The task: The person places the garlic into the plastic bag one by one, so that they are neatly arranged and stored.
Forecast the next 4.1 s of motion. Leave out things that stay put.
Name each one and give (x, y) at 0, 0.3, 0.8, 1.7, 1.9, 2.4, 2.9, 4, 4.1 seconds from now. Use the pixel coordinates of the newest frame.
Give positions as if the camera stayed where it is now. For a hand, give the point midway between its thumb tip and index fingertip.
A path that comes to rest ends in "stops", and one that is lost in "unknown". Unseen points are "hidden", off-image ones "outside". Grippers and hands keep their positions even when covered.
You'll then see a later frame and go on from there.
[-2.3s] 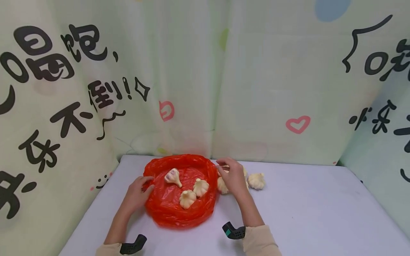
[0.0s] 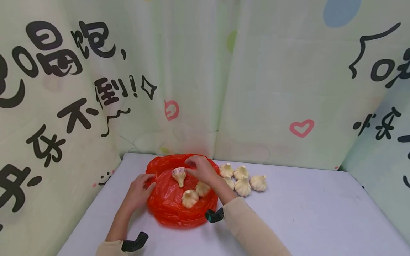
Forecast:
right hand: (190, 166) (187, 167) (181, 169) (184, 170) (186, 170) (183, 176) (181, 175) (189, 166) (189, 165)

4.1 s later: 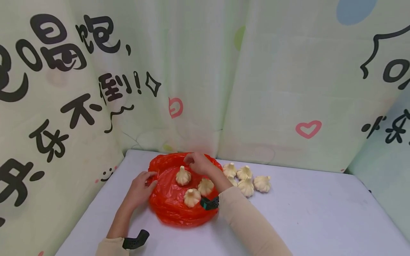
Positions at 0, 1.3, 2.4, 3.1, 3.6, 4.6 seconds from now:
white garlic bulb: (183, 176) (202, 173) stops
right hand: (192, 164) (208, 166) (223, 160) (236, 168) (235, 173) (235, 178)

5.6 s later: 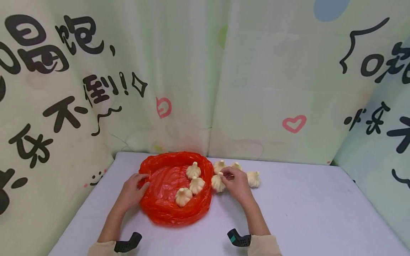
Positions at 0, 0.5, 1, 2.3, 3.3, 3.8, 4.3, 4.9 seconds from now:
white garlic bulb: (218, 183) (216, 181) (212, 179) (184, 176) (170, 184) (168, 190) (167, 193) (166, 195)
right hand: (224, 173) (223, 172) (220, 170) (193, 168) (178, 175) (175, 181) (173, 185) (173, 187)

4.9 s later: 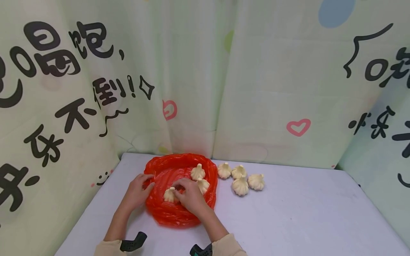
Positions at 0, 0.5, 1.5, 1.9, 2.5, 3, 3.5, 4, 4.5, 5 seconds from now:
right hand: (178, 188) (180, 185) (201, 179) (217, 174) (237, 170) (245, 170) (245, 173) (245, 176) (243, 175) (240, 174)

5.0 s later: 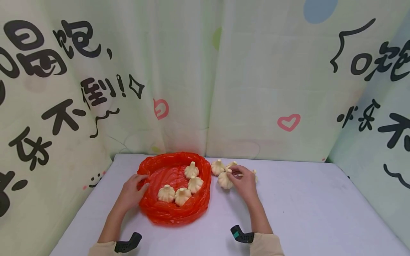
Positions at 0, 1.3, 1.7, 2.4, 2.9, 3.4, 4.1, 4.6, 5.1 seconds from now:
white garlic bulb: (226, 180) (211, 174) (208, 171) (201, 167) (198, 165) (192, 161) (188, 159) (184, 159) (182, 160)
right hand: (233, 170) (219, 165) (216, 162) (210, 158) (206, 155) (202, 152) (197, 151) (193, 151) (190, 152)

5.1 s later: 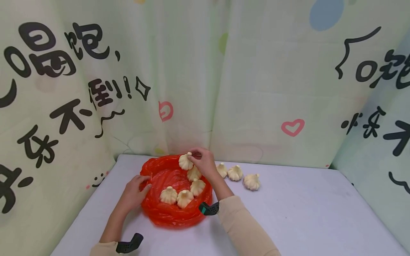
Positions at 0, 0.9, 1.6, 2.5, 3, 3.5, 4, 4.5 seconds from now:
white garlic bulb: (186, 161) (183, 164) (181, 168) stops
right hand: (194, 154) (190, 157) (188, 160) (189, 161) (196, 160) (203, 160) (212, 161) (222, 161)

